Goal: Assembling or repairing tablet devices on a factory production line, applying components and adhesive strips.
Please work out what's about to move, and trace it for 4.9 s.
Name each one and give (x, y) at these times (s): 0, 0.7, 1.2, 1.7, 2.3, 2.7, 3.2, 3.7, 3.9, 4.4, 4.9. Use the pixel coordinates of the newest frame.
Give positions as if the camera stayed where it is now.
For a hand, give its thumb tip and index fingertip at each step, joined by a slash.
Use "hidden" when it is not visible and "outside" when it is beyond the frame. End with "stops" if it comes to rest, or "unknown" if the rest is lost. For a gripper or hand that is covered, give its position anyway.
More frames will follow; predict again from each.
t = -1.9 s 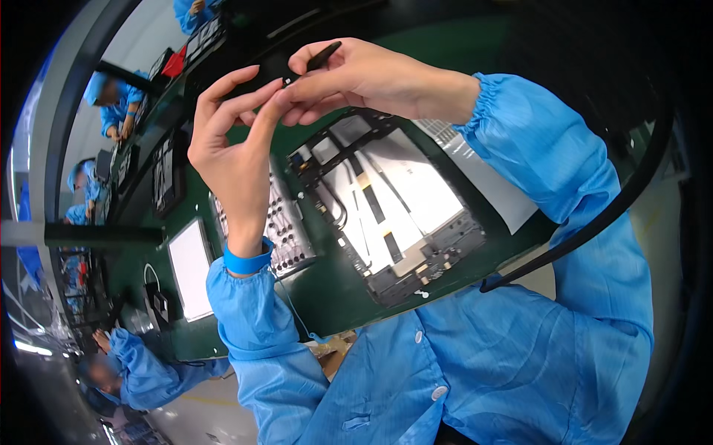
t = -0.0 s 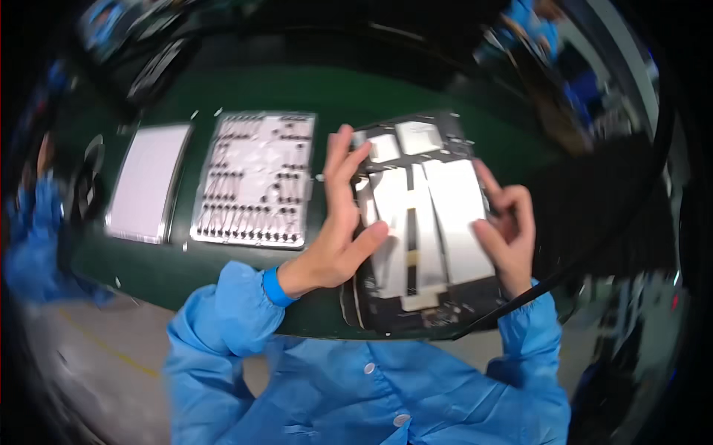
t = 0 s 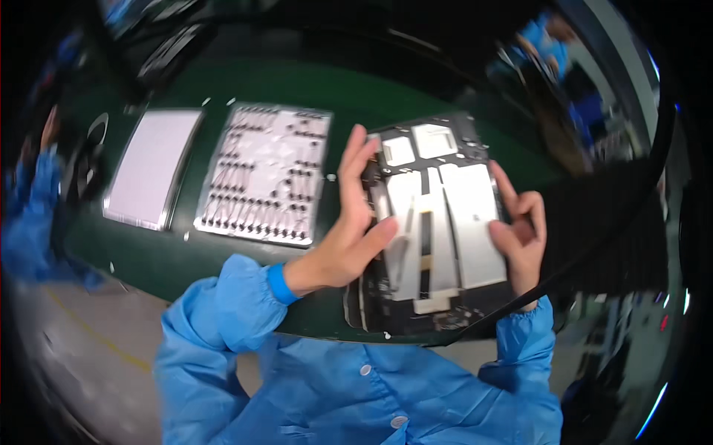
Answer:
black tweezers: hidden (501, 88) (501, 210) (505, 206) (430, 151) (434, 146) (501, 208) (506, 195) (470, 161) (457, 160) (453, 141)
open tablet chassis: (432, 222) (235, 49) stops
left hand: (395, 222)/(367, 143) (399, 223)/(410, 215) (471, 253)/(475, 234) (467, 242)/(471, 225) (366, 190)/(374, 170) (371, 193)/(387, 181) (470, 243)/(471, 229) (471, 220)/(466, 211) (420, 166)/(421, 164) (415, 184)/(421, 179) (306, 127)/(316, 119)
right hand: (480, 221)/(504, 205) (496, 77)/(474, 80) (493, 207)/(488, 207) (502, 200)/(494, 205) (413, 148)/(412, 159) (415, 148)/(412, 150) (491, 204)/(484, 207) (505, 186)/(492, 188) (464, 155)/(452, 166) (445, 154)/(438, 165) (426, 133)/(413, 123)

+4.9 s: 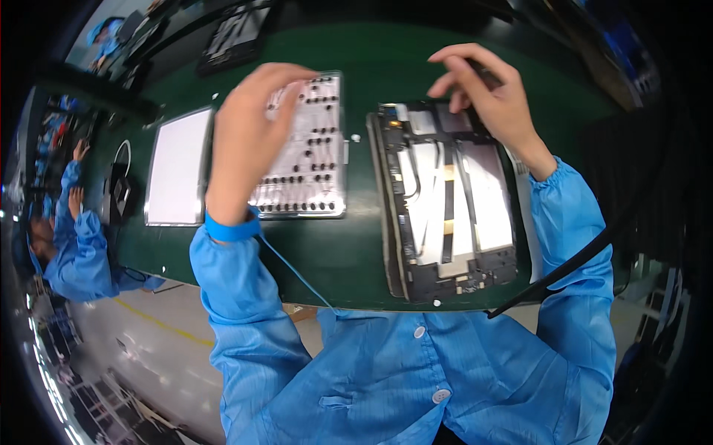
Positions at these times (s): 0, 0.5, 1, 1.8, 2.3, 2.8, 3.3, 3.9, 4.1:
black tweezers: (477, 71) (312, 88) (313, 59) (423, 40) (490, 106) (481, 108) (485, 113) (489, 110) (500, 117)
small round wired component: hidden hidden (288, 94) (376, 60) (467, 122) (464, 125) (467, 133) (465, 131) (471, 130)
left hand: (306, 91)/(315, 80) (254, 95)/(257, 89) (289, 105)/(278, 98) (364, 72)/(357, 61) (465, 126)/(458, 118) (466, 133)/(460, 124) (464, 141)/(458, 132) (462, 134)/(452, 128) (462, 131)/(453, 128)
right hand: (442, 67)/(426, 59) (295, 101)/(293, 86) (283, 78)/(293, 66) (380, 54)/(389, 51) (470, 119)/(479, 101) (464, 122)/(466, 103) (468, 130)/(470, 109) (470, 130)/(479, 108) (471, 136)/(482, 115)

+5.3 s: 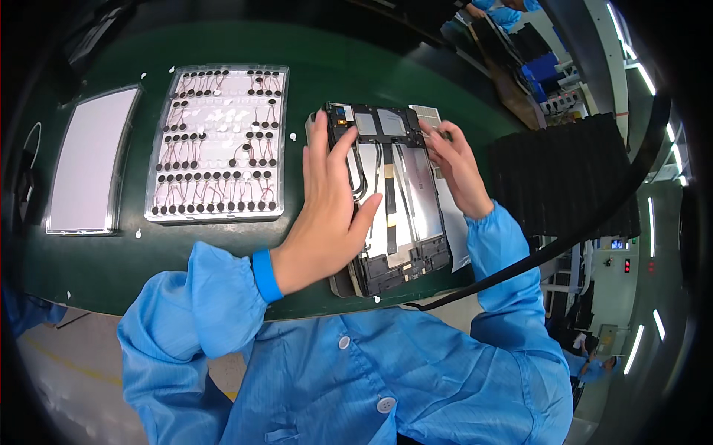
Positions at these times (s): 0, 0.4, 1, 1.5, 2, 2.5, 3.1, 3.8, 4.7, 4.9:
black tweezers: (441, 136) (457, 117) (476, 96) (457, 163) (466, 148) (379, 103) (465, 160) (449, 124) (434, 106) (435, 103)
open tablet chassis: (396, 195) (401, 89) (177, 20) stops
left hand: (373, 194)/(354, 130) (359, 177)/(316, 117) (375, 219)/(398, 203) (423, 198)/(429, 184) (369, 154)/(378, 131) (324, 147)/(333, 123) (414, 192)/(424, 178) (401, 164)/(404, 153) (378, 158)/(383, 136) (290, 114)/(309, 92)
right hand: (425, 140)/(435, 133) (436, 58)/(443, 55) (468, 88)/(448, 85) (452, 161)/(444, 160) (464, 140)/(449, 140) (368, 102)/(362, 108) (461, 155)/(453, 153) (443, 120)/(429, 122) (418, 101)/(413, 93) (420, 95)/(409, 88)

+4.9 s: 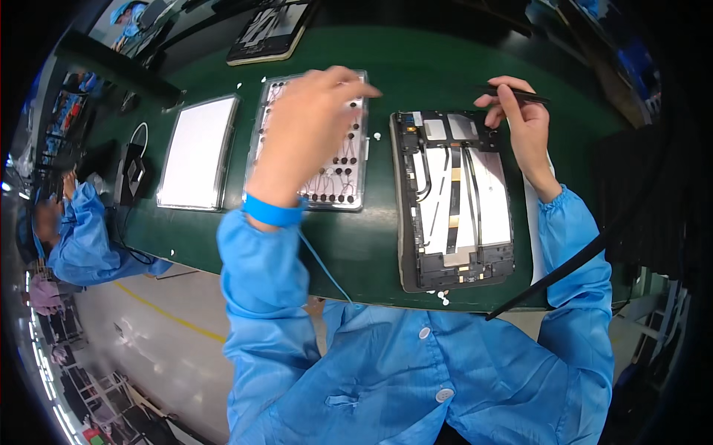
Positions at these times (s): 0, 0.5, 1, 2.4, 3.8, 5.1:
black tweezers: (515, 95) (399, 65) (350, 96) (354, 92) (522, 118) (492, 110)
small round wired component: hidden hidden (296, 93) (310, 103) (492, 120) (466, 135)
left hand: (366, 117)/(380, 95) (327, 113)/(324, 106) (301, 101)/(294, 100) (301, 113)/(301, 107) (488, 121)/(490, 113) (465, 141)/(457, 136)
right hand: (497, 87)/(486, 80) (371, 69)/(365, 69) (327, 103)/(330, 95) (312, 94)/(310, 103) (507, 112)/(490, 104) (470, 138)/(474, 116)

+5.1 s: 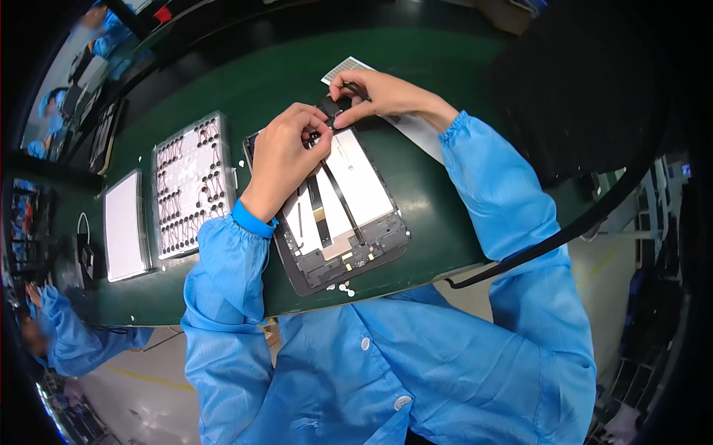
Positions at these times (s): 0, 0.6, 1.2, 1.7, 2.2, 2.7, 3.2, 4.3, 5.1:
black tweezers: (354, 90) (340, 85) (395, 197) (411, 166) (423, 140) (433, 119) hidden hidden (454, 87)
open tablet chassis: (332, 195) (332, 195) (326, 194) (298, 154) (206, 64) (141, 100) stops
stack of open tablet chassis: hidden hidden hidden outside outside outside outside outside (286, 227)
left hand: (327, 132)/(320, 130) (332, 129)/(326, 127) (296, 193)/(260, 156) (326, 181)/(278, 139) (309, 177)/(300, 150) (332, 198)/(337, 175) (334, 208)/(342, 199) (337, 205)/(352, 207) (225, 270)/(251, 278)
right hand: (339, 126)/(339, 103) (344, 124)/(344, 98) (376, 195)/(386, 183) (405, 150)/(422, 136) (239, 39)/(246, 35) (426, 124)/(418, 101) (212, 14)/(180, 16) outside (416, 144)/(436, 49)

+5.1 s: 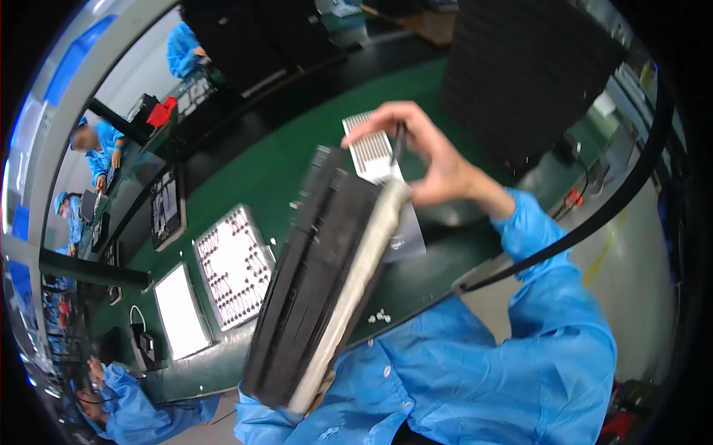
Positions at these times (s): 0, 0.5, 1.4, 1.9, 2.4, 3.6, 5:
black tweezers: (398, 145) (434, 171) (395, 149) (391, 152) (394, 152) (296, 161) (393, 157)
stack of open tablet chassis: (321, 284) (325, 250) (354, 243) stops
white sheet of adhesive strips: (388, 178) (405, 193) stops
left hand: (282, 331)/(304, 332) (292, 274)/(278, 263) (379, 191)/(384, 185) (375, 190)/(383, 184) (380, 192)/(385, 184) (294, 231)/(290, 212) (374, 193)/(378, 193)
right hand: (387, 196)/(375, 122) (429, 197)/(422, 178) (382, 157)/(383, 160) (380, 161)/(380, 164) (383, 161)/(384, 166) (280, 179)/(295, 183) (388, 157)/(387, 161)

